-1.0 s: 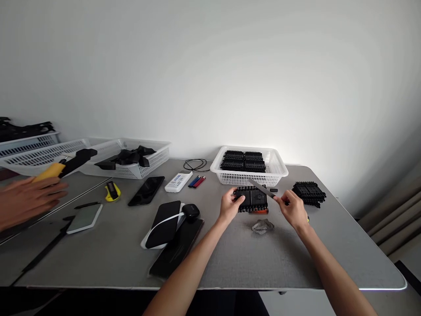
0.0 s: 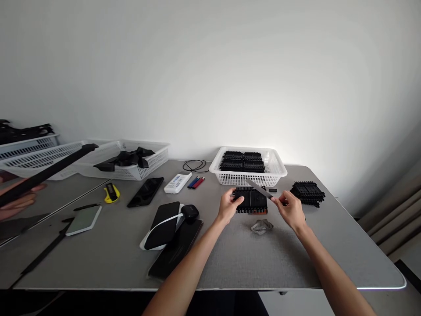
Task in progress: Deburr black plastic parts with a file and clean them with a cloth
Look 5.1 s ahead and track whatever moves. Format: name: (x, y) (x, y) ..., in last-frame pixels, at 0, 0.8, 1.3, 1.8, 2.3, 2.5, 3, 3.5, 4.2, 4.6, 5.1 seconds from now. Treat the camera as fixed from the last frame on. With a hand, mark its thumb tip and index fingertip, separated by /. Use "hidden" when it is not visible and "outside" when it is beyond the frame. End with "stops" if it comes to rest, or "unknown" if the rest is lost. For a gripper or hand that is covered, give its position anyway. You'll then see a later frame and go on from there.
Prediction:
metal file with black and yellow handle: (273, 198) (270, 201) (267, 203) (277, 192) (277, 193) (277, 194) (274, 197) (263, 205) (261, 206) (263, 205) (267, 202)
left hand: (245, 197)/(240, 190) (246, 199)/(242, 191) (248, 200)/(244, 193) (247, 199)/(243, 192) (252, 203)/(247, 197) (248, 198)/(241, 194) (256, 205)/(252, 194) (248, 197)/(245, 193) (247, 198)/(244, 194) stops
right hand: (274, 197)/(284, 205) (271, 199)/(280, 207) (267, 200)/(276, 208) (277, 193)/(282, 200) (270, 196)/(274, 196) (271, 196)/(270, 197) (267, 200)/(268, 204) (262, 204)/(267, 217) (261, 204)/(266, 217) (262, 204)/(269, 216) (266, 202)/(269, 213)

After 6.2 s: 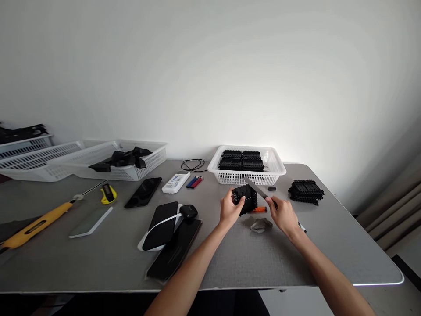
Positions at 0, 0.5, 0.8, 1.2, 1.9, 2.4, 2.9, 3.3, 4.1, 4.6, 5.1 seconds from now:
black ribbed plastic part: (245, 199) (247, 199) (246, 199) (250, 201) (246, 196) (257, 203) (255, 201) (250, 197) stops
metal file with black and yellow handle: (270, 201) (260, 206) (266, 201) (274, 198) (269, 199) (276, 195) (266, 206) (271, 200) (269, 200) (274, 197) (277, 196)
left hand: (244, 197)/(240, 194) (246, 198)/(242, 194) (245, 197)/(241, 195) (248, 200)/(245, 199) (244, 194)/(238, 194) (251, 201)/(250, 195) (250, 200)/(245, 198) (246, 197)/(242, 190) stops
right hand: (268, 199)/(272, 211) (259, 204)/(266, 217) (266, 201)/(271, 212) (266, 198)/(272, 205) (259, 203)/(264, 206) (269, 196)/(274, 200) (263, 203)/(270, 209) (270, 197)/(278, 206) (269, 197)/(278, 206) (272, 195)/(282, 205) (275, 194)/(284, 203)

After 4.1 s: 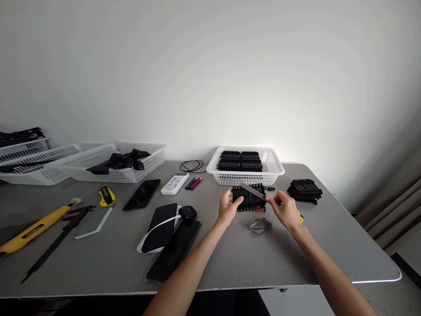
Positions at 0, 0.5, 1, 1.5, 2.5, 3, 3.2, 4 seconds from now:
metal file with black and yellow handle: (268, 200) (273, 197) (275, 196) (274, 196) (274, 195) (267, 201) (261, 205) (274, 197)
right hand: (267, 197)/(277, 206) (271, 195)/(281, 204) (273, 193)/(283, 203) (273, 193)/(283, 203) (272, 193)/(280, 203) (264, 198)/(272, 206) (261, 201)/(268, 209) (273, 193)/(281, 203)

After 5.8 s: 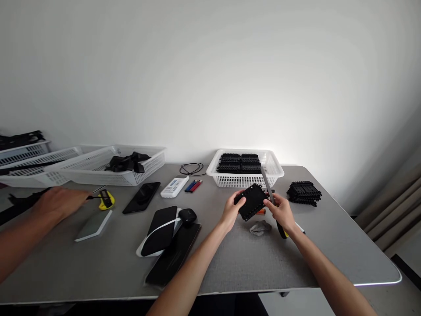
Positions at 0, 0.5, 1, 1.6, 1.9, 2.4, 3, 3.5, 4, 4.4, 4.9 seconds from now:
metal file with black and yellow handle: (272, 199) (271, 198) (263, 205) (264, 204) (266, 203) (267, 203) (269, 201) (268, 202) (271, 198) stops
left hand: (246, 198)/(244, 193) (252, 205)/(248, 197) (248, 203)/(243, 195) (247, 202)/(241, 194) (245, 201)/(240, 192) (244, 201)/(239, 192) (243, 199)/(235, 192) (241, 194)/(237, 191) (248, 200)/(243, 196) (246, 197)/(243, 194) (248, 201)/(244, 195)
right hand: (264, 200)/(264, 195) (270, 195)/(265, 200) (262, 204)/(264, 214) (263, 203)/(264, 214) (264, 202)/(265, 212) (265, 202)/(266, 212) (266, 200)/(267, 209) (260, 204)/(261, 206) (266, 198)/(266, 202) (266, 198)/(271, 205) (270, 196)/(273, 206)

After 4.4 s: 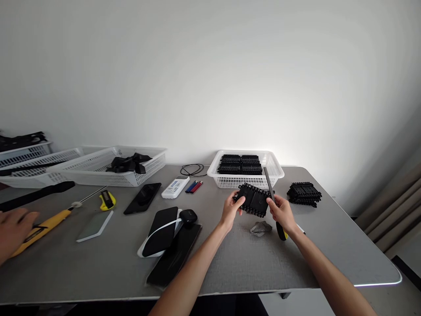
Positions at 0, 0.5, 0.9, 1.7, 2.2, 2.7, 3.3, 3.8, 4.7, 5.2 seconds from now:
black ribbed plastic part: (252, 200) (252, 200) (252, 200) (255, 207) (252, 200) (254, 199) (258, 197) (255, 197) (250, 190) (251, 190)
metal file with black and yellow handle: (273, 198) (272, 198) (269, 202) (275, 196) (277, 195) (279, 198) (281, 197) (279, 197) (268, 208) (268, 208)
left hand: (247, 198)/(243, 195) (248, 202)/(244, 196) (249, 202)/(243, 197) (252, 206)/(249, 203) (243, 201)/(244, 199) (244, 205)/(239, 189) (251, 202)/(250, 190) (248, 200)/(247, 197) (243, 198)/(242, 191) (242, 197)/(241, 191)
right hand: (267, 198)/(271, 205) (270, 197)/(273, 206) (267, 201)/(274, 209) (268, 199)/(269, 199) (270, 199)/(268, 197) (269, 199)/(267, 195) (273, 195)/(273, 199) (271, 197)/(271, 199) (263, 205)/(272, 219) (264, 204)/(274, 218)

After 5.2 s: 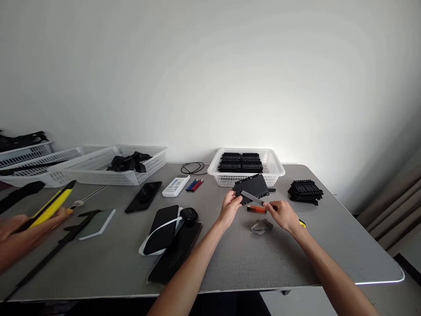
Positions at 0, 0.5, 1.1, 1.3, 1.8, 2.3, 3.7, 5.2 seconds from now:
black ribbed plastic part: (251, 189) (242, 192) (241, 192) (245, 193) (248, 197) (247, 199) (252, 198) (245, 202)
left hand: (242, 196)/(242, 190) (236, 191)/(235, 190) (237, 192)/(234, 191) (241, 197)/(236, 195) (240, 202)/(239, 200) (238, 204)/(238, 202) (259, 217)/(264, 209) (241, 201)/(233, 197)
right hand: (264, 203)/(275, 217) (268, 201)/(279, 214) (268, 200)/(280, 213) (266, 203)/(277, 215) (264, 206)/(274, 219) (266, 207)/(277, 219) (263, 204)/(265, 212) (265, 203)/(275, 216)

